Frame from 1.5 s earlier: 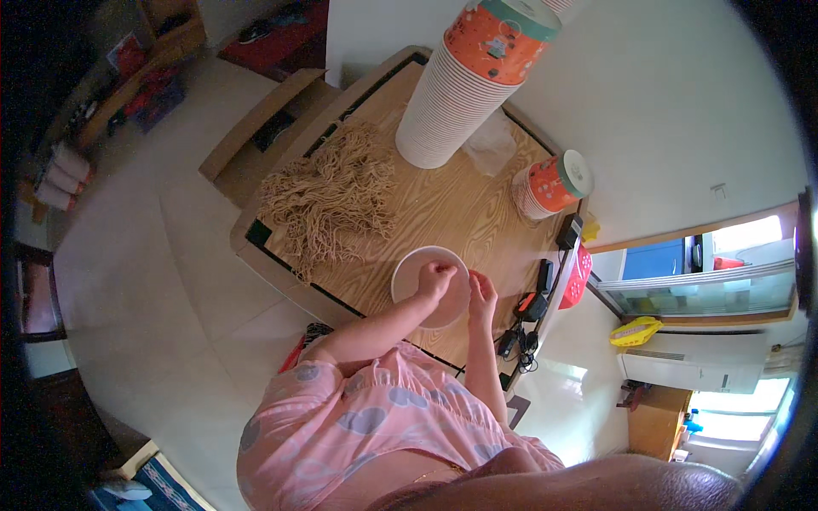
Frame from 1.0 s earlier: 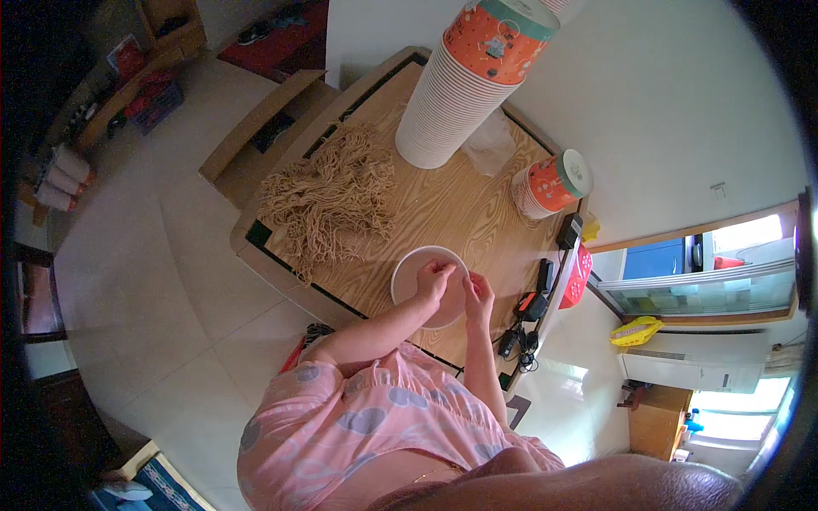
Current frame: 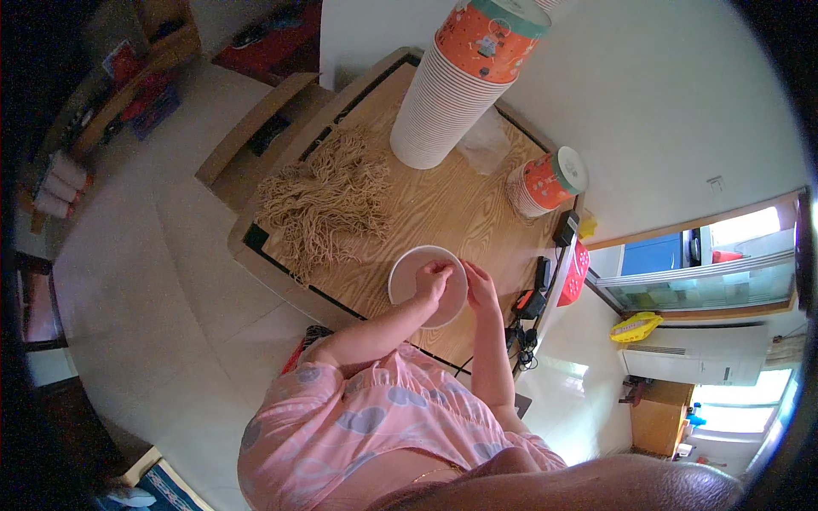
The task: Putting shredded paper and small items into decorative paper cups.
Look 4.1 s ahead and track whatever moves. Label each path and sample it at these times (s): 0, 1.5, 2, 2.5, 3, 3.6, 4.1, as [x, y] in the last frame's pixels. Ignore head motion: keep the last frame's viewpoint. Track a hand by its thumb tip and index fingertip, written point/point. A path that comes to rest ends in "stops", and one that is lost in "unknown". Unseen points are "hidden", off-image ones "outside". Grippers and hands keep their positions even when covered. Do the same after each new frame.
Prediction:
orange paper cup with white interior: [427, 287] [439, 311] [441, 317] [443, 317] [442, 317] [441, 309] [438, 309]
left hand: [452, 267]/[452, 266] [454, 272]/[453, 267] [452, 267]/[448, 265] [456, 258]/[452, 260] [458, 257]/[455, 259] [461, 253]/[457, 254] [454, 247]/[448, 246]
right hand: [468, 264]/[459, 259] [469, 264]/[471, 264] [463, 277]/[465, 273] [453, 295]/[450, 285] [452, 294]/[455, 274] [448, 294]/[448, 275] [451, 287]/[459, 265]

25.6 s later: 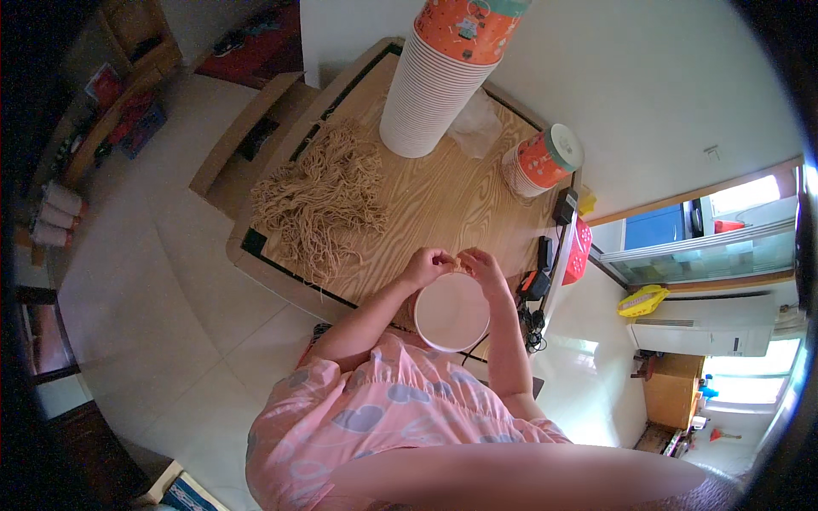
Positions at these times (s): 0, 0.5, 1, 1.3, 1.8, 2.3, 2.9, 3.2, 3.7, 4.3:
right hand: [462, 258]/[458, 261] [460, 261]/[459, 261] [462, 259]/[463, 255] [451, 267]/[459, 257] [449, 265]/[456, 254] [448, 268]/[453, 264] [455, 276]/[461, 273] [455, 275]/[461, 273] [453, 275]/[458, 273] [451, 270]/[453, 268]

